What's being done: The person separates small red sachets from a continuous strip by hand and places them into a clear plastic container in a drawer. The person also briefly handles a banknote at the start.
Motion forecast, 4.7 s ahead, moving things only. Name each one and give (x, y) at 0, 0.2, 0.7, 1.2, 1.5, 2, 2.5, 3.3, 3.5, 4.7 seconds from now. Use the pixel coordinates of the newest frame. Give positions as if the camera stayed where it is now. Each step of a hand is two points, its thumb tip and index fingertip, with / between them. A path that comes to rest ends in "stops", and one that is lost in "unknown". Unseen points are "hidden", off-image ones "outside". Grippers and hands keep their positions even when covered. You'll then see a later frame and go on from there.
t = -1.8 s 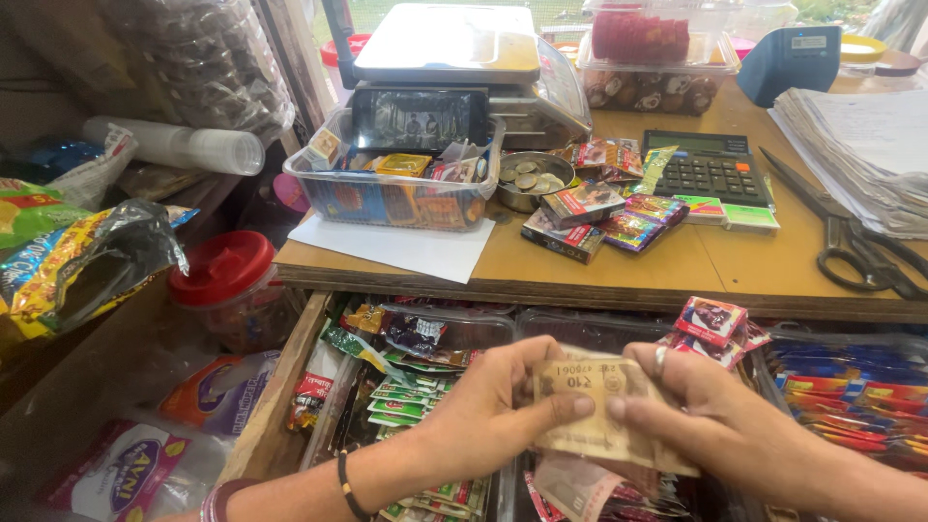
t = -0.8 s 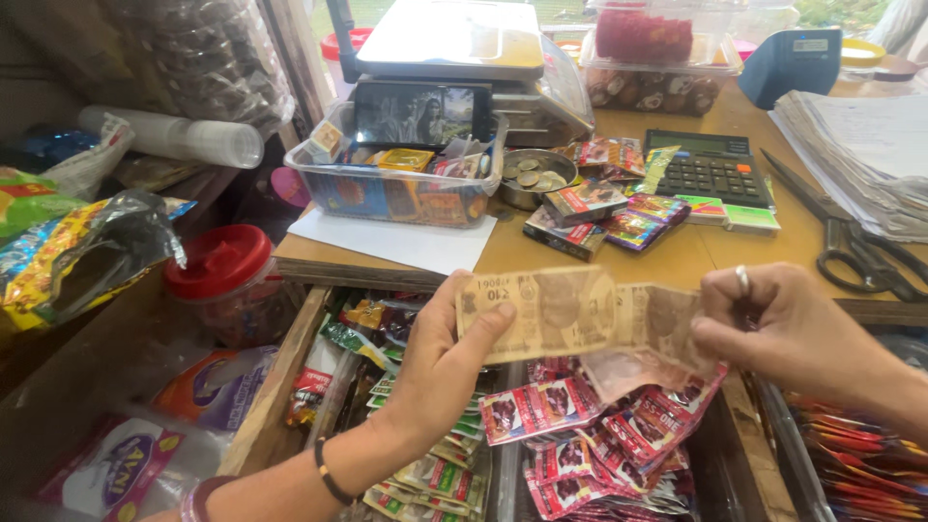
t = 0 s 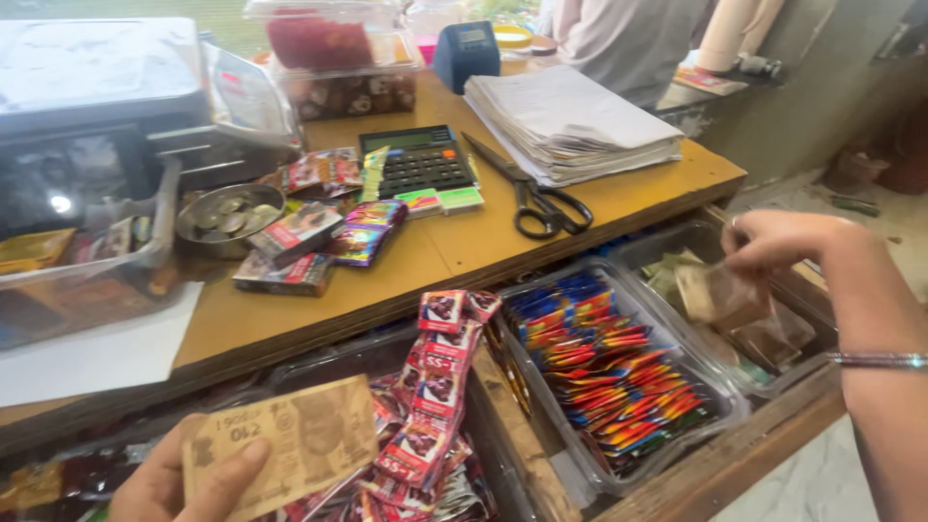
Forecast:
ten-rupee banknote: (283, 445) (276, 453) (325, 459) (295, 516) (637, 233) hidden hidden hidden hidden hidden
long strip of red sachets: (431, 399) (431, 399) (431, 399) (431, 399) (431, 399) (404, 431) (340, 445) (283, 329) (223, 341) outside
left hand: (255, 449)/(254, 425) (245, 456)/(246, 436) (288, 463)/(284, 445) outside/(284, 509) (221, 486)/(265, 504) outside/(253, 507) outside/(203, 491) outside outside unknown
right hand: (724, 261)/(731, 255) (724, 270)/(722, 261) (654, 191)/(663, 195) outside (601, 251)/(592, 232) (505, 335)/(491, 293) outside/(270, 457) (347, 354)/(337, 294) (378, 289)/(359, 253) (426, 245)/(432, 192)

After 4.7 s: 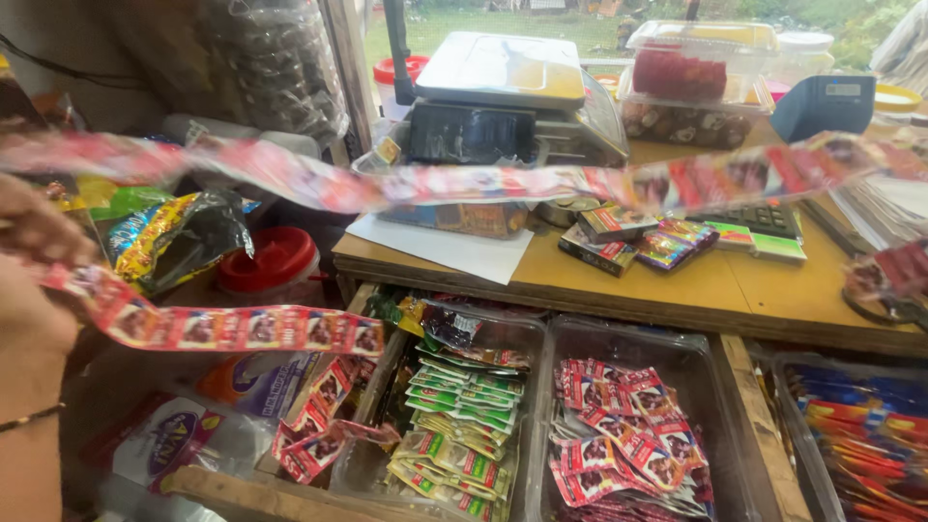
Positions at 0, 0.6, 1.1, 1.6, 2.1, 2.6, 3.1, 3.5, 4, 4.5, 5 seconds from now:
long strip of red sachets: (420, 186) (449, 386) (492, 422) (479, 394) (420, 388) (423, 386) (417, 388) (416, 391) (416, 389) (414, 387) (405, 389)
short piece of red sachets: hidden hidden hidden hidden hidden hidden hidden (648, 467) (648, 471) (620, 450) (613, 443)
left hand: (25, 199)/(26, 232) (630, 466)/(639, 347) (428, 441)/(462, 394) (441, 402)/(452, 346) (545, 455)/(524, 446) (559, 471)/(534, 463) (575, 483)/(569, 472) (559, 437)/(545, 428) (573, 489)/(557, 452) (562, 486)/(548, 464) (549, 478)/(553, 463)
right hand: (797, 249)/(818, 207) (674, 432)/(667, 378) (638, 491)/(639, 450) (588, 453)/(601, 464) (624, 478)/(619, 470) (615, 478)/(617, 480) (610, 493)/(608, 498) (633, 433)/(627, 437) (624, 517)/(616, 475) (599, 495)/(603, 495) (604, 482)/(593, 474)

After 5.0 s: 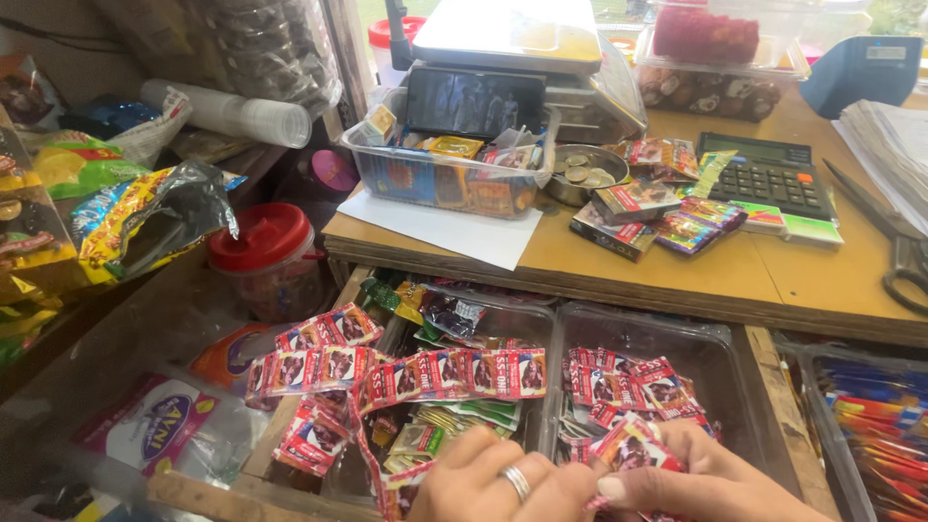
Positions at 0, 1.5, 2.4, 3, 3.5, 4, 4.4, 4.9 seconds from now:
long strip of red sachets: (406, 380) (401, 387) (409, 389) (423, 381) (423, 380) (421, 381) (422, 379) (423, 391)
left hand: (565, 494)/(571, 479) (546, 493)/(533, 474) (514, 455)/(519, 436) (620, 514)/(592, 438) outside/(548, 489) outside/(556, 503) (593, 511)/(578, 493) (557, 466)/(543, 454)
right hand: (624, 493)/(611, 481) (644, 442)/(622, 413) (672, 385)/(654, 371) (670, 430)/(669, 432) (645, 481)/(617, 433) outside/(628, 512) (633, 495)/(630, 520) (661, 403)/(649, 373)

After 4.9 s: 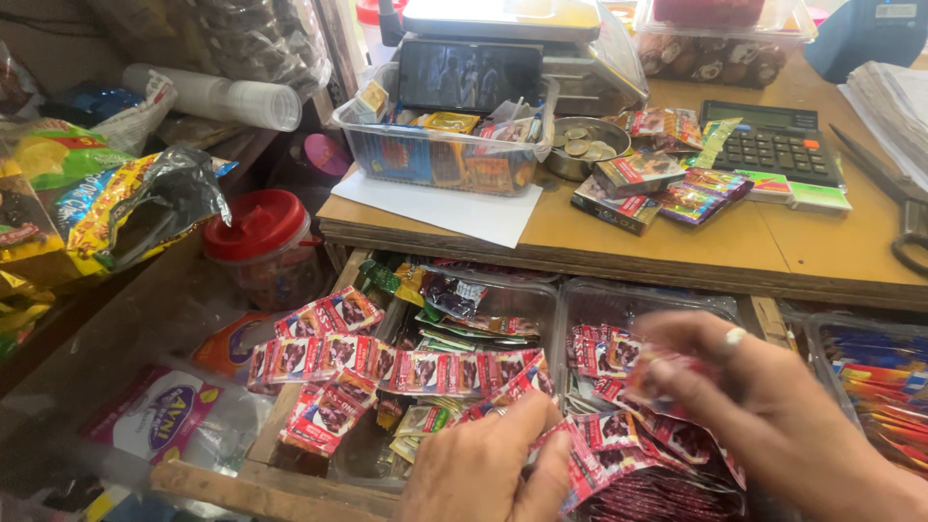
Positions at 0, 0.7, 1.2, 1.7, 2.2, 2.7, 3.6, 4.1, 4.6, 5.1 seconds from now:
long strip of red sachets: (420, 373) (420, 370) (424, 371) (419, 366) (411, 371) (376, 368) (405, 359) (422, 363) (418, 359) (413, 363)
left hand: (558, 442)/(545, 431) (584, 461)/(549, 438) (599, 509)/(569, 475) (602, 483)/(581, 468) (586, 457)/(561, 443) (609, 390)/(618, 358) (609, 375)/(593, 369) (626, 398)/(595, 397) (593, 354)/(583, 352) (606, 367)/(597, 369)
right hand: (663, 375)/(650, 346) (701, 374)/(686, 377) (628, 497)/(606, 453) (622, 464)/(631, 476) (634, 402)/(624, 416) (686, 359)/(646, 341) (667, 375)/(655, 327) (662, 400)/(649, 379) (690, 359)/(674, 351) (678, 351)/(659, 341)

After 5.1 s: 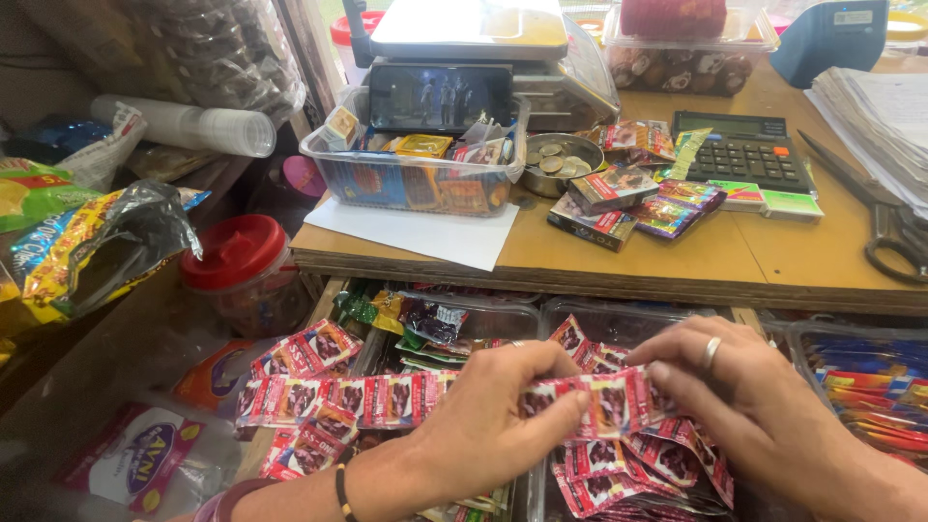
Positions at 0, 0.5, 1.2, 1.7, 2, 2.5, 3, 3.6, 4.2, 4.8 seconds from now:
long strip of red sachets: (389, 400) (385, 412) (364, 411) (389, 409) (361, 410) (372, 409) stops
short piece of red sachets: hidden (657, 448) (716, 387) hidden hidden hidden hidden hidden hidden hidden
left hand: (584, 397)/(577, 397) (610, 440)/(593, 435) (555, 340)/(549, 350) (608, 426)/(603, 362) (576, 415)/(558, 388) (596, 424)/(596, 426) (598, 414)/(592, 416) (590, 420)/(596, 375) (588, 396)/(574, 379) (610, 419)/(603, 416)
right hand: (658, 371)/(640, 361) (638, 454)/(626, 452) (696, 352)/(681, 359) (639, 435)/(630, 422) (698, 359)/(694, 366) (638, 440)/(621, 400) (647, 410)/(630, 420) (627, 438)/(618, 426) (649, 381)/(645, 337) (640, 433)/(617, 432)

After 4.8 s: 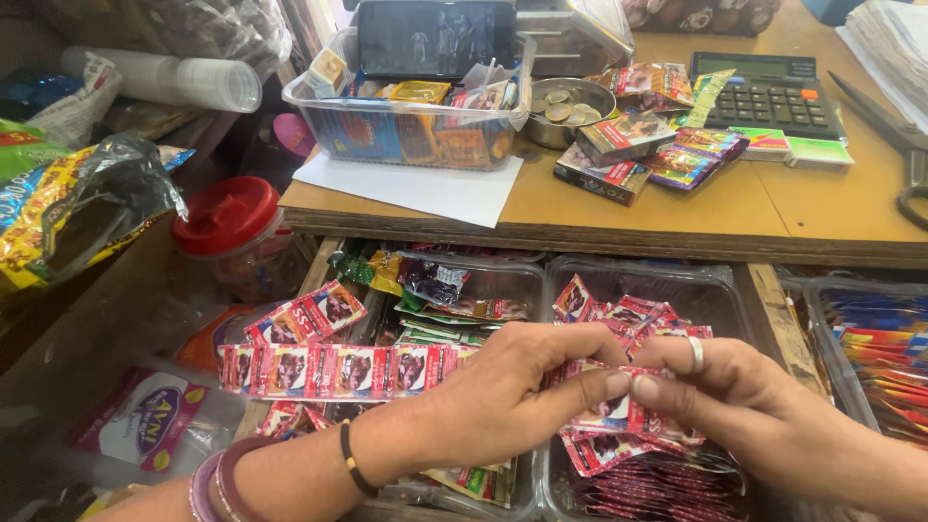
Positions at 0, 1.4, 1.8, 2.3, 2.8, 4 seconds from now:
long strip of red sachets: (370, 371) (366, 376) (352, 392) (352, 385) (358, 379) (352, 384)
left hand: (624, 384)/(614, 380) (615, 399)/(609, 398) (613, 399)/(604, 386) (599, 367)/(603, 345) (617, 386)/(580, 359) (621, 383)/(600, 385)
right hand: (651, 396)/(627, 395) (646, 407)/(630, 407) (663, 392)/(659, 399) (656, 351)/(632, 330) (668, 339)/(668, 365) (664, 409)/(661, 404)

